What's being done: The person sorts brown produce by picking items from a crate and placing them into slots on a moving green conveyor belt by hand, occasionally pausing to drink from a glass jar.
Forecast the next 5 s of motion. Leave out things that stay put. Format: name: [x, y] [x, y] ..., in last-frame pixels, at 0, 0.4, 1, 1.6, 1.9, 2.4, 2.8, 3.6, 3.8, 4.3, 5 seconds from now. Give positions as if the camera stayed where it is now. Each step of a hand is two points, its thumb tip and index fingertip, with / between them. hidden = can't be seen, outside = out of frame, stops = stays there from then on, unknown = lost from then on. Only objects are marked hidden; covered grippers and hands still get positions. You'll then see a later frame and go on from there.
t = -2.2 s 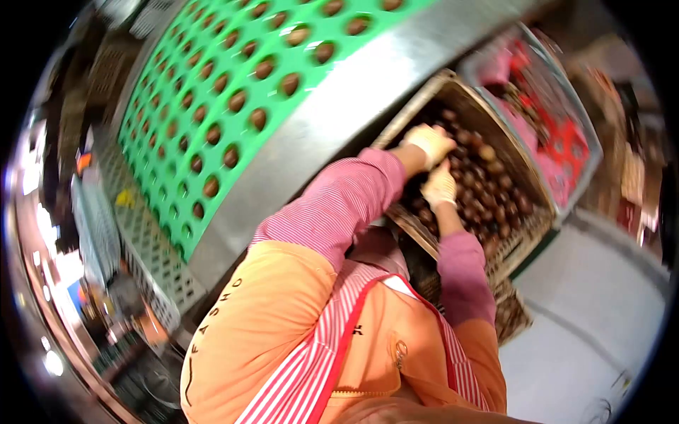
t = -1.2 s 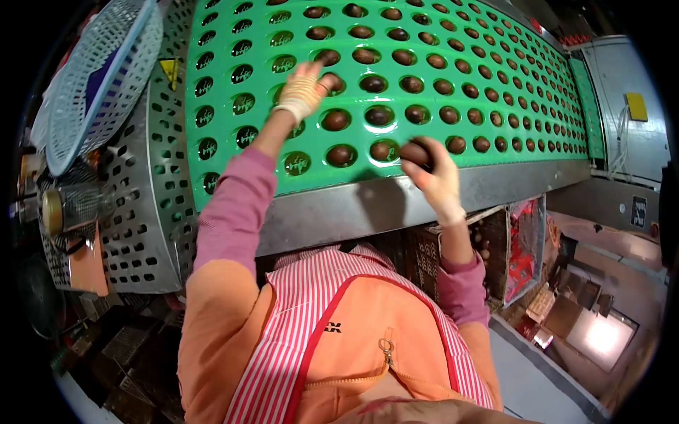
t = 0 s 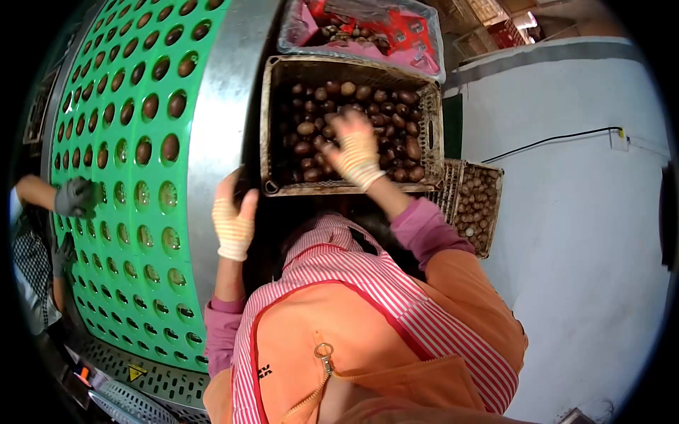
handful of brown oval produce: hidden hidden [316, 97] [315, 103] [340, 113] [142, 222] [118, 211] hidden hidden hidden hidden
handful of brown oval produce: hidden hidden [404, 109] [395, 128] [400, 121] [136, 154] [117, 174] [99, 138] hidden hidden hidden
left hand: [253, 192]/[241, 170] [327, 130]/[328, 101] [326, 108]/[332, 103] [331, 115]/[326, 103] [347, 127]/[342, 103] [150, 219]/[138, 212] [124, 220]/[110, 212] [96, 194]/[94, 192] [107, 211]/[96, 204] [109, 215]/[103, 220] [285, 141]/[281, 114]
right hand: [327, 146]/[335, 120] [399, 117]/[399, 94] [394, 120]/[394, 101] [384, 132]/[393, 119] [392, 118]/[391, 112] [149, 164]/[129, 151] [128, 175]/[122, 177] [105, 148]/[99, 143] [93, 167]/[86, 168] [149, 146]/[138, 139] [375, 140]/[380, 117]

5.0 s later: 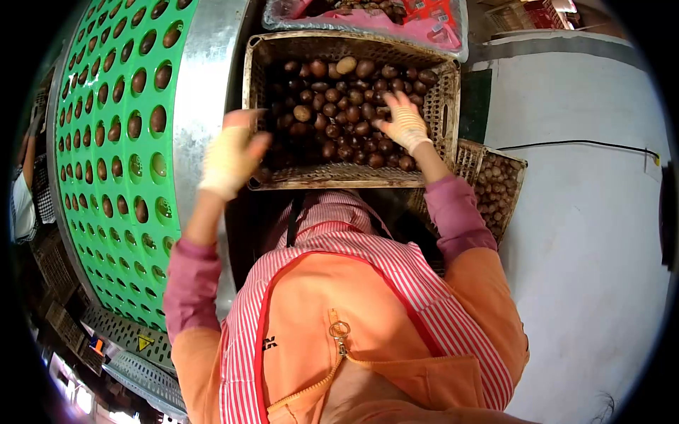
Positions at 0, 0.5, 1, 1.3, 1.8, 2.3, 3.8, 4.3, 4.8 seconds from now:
handful of brown oval produce: hidden hidden [315, 116] [171, 192] [166, 256] [149, 245] hidden hidden hidden
handful of brown oval produce: hidden hidden [375, 123] [380, 138] [157, 176] [133, 172] hidden hidden hidden
left hand: [263, 138]/[256, 108] [311, 133]/[308, 113] [328, 135]/[317, 114] [191, 202]/[172, 180] [169, 255]/[157, 249] [158, 247]/[146, 243] [210, 199]/[178, 180] [385, 154]/[389, 117] [379, 169]/[372, 136]
right hand: [378, 123]/[386, 95] [370, 124]/[366, 104] [382, 151]/[372, 134] [361, 139]/[361, 122] [157, 197]/[152, 170] [142, 176]/[128, 164] [393, 139]/[405, 105] [396, 140]/[400, 116] [393, 142]/[394, 121]

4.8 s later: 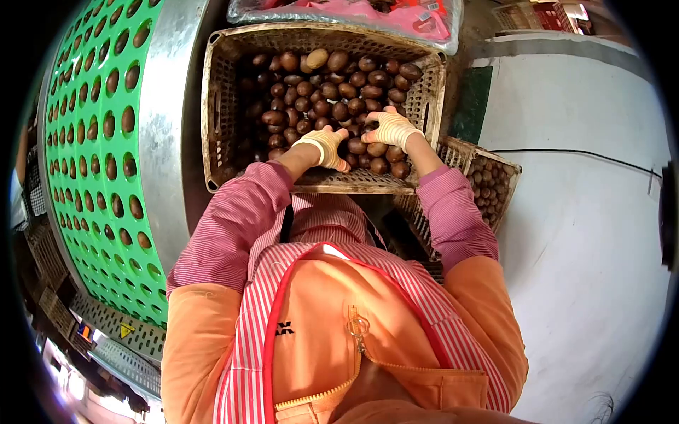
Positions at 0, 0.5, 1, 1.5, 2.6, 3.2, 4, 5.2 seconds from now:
large handful of brown oval produce: [356, 142] [354, 143] [327, 135] [198, 107] hidden hidden hidden hidden
left hand: [347, 171]/[345, 134] [346, 170]/[337, 122] [331, 143]/[320, 108] [194, 138]/[170, 85] [136, 306]/[131, 307] [128, 281]/[122, 280] [158, 301]/[151, 296] [274, 153]/[268, 115]
right hand: [365, 141]/[371, 118] [352, 133]/[355, 121] [328, 113]/[320, 126] [200, 72]/[192, 88] [108, 266]/[99, 267] [92, 272]/[91, 266] [143, 281]/[132, 287] [312, 141]/[302, 109]

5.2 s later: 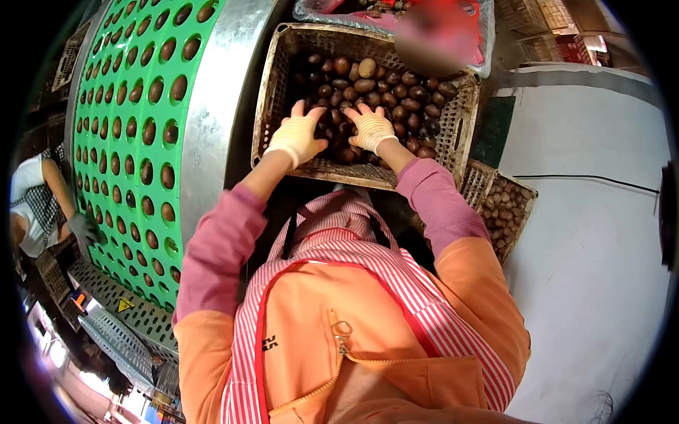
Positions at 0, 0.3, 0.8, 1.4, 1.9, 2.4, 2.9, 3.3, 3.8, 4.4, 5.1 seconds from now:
handful of brown oval produce: hidden hidden [337, 114] [161, 257] [160, 301] hidden hidden hidden hidden hidden hidden
handful of brown oval produce: hidden hidden [367, 121] [339, 122] [318, 135] [326, 122] [285, 119] [302, 129] [275, 142] [274, 146] [181, 209]
handful of brown oval produce: hidden hidden hidden hidden hidden hidden hidden hidden [403, 106] [360, 114] [373, 79]
left hand: [323, 144]/[321, 109] [319, 128]/[322, 107] [342, 131]/[336, 105] [159, 253]/[154, 247] [156, 299]/[156, 299] [139, 252]/[132, 245] [257, 99]/[305, 95] [265, 102]/[307, 104] [232, 129]/[278, 115] [230, 134]/[272, 121] [158, 225]/[171, 193]
right hand: [354, 141]/[348, 111] [369, 141]/[350, 130] [371, 143]/[350, 130] [329, 101]/[321, 96] [309, 113]/[300, 107] [334, 95]/[326, 100] [270, 125]/[287, 93] [333, 110]/[352, 76] [395, 111]/[405, 96] [350, 129]/[353, 110] [350, 83]/[373, 68]

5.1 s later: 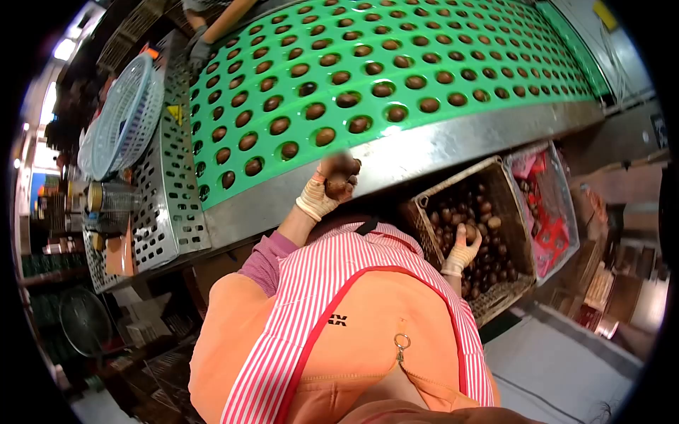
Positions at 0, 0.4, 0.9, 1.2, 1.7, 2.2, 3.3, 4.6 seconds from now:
handful of brown oval produce: [339, 175] [303, 164] [277, 179] [266, 184] [244, 141] [261, 107] hidden hidden
handful of brown oval produce: [469, 233] [458, 223] [432, 231] [421, 232] [327, 119] [289, 90] hidden hidden
left hand: [319, 162]/[341, 158] [280, 153]/[308, 148] [257, 171]/[283, 165] [253, 180]/[273, 172] [234, 131]/[244, 130] [264, 107]/[261, 99] [291, 72]/[298, 63] [392, 237]/[408, 231]
right hand: [460, 224]/[474, 228] [444, 218]/[464, 215] [416, 226]/[438, 223] [408, 227]/[429, 226] [312, 127]/[325, 109] [288, 106]/[294, 99] [355, 184]/[363, 177] [424, 256]/[437, 250]

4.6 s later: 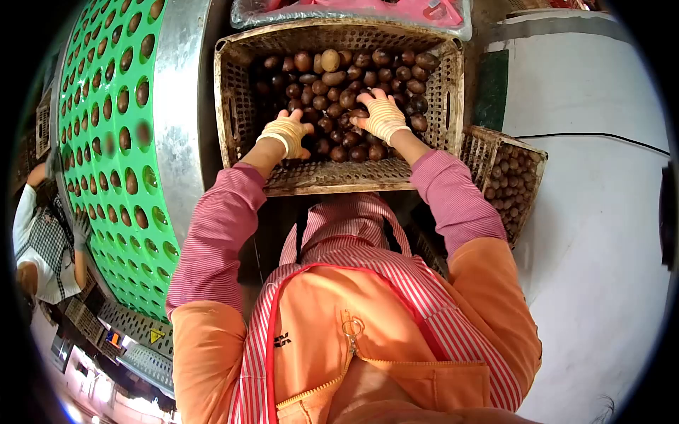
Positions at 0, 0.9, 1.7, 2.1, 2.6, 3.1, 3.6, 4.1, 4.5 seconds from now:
handful of brown oval produce: hidden [287, 135] [156, 283] [145, 283] [131, 266] hidden hidden hidden hidden
handful of brown oval produce: [363, 112] [357, 114] [133, 261] [125, 251] [118, 241] hidden hidden hidden hidden
left hand: [304, 158]/[311, 128] [285, 148]/[292, 130] [165, 287]/[149, 274] [152, 285]/[142, 281] [132, 264]/[122, 262] [166, 274]/[154, 268] [139, 228]/[129, 223] [243, 150]/[234, 120] [295, 142]/[295, 120]
right hand: [356, 122]/[359, 100] [353, 128]/[354, 105] [143, 275]/[125, 256] [136, 255]/[135, 262] [121, 244]/[112, 237] [159, 251]/[152, 249] [223, 209]/[213, 202] [326, 96]/[322, 70] [320, 90]/[321, 69]

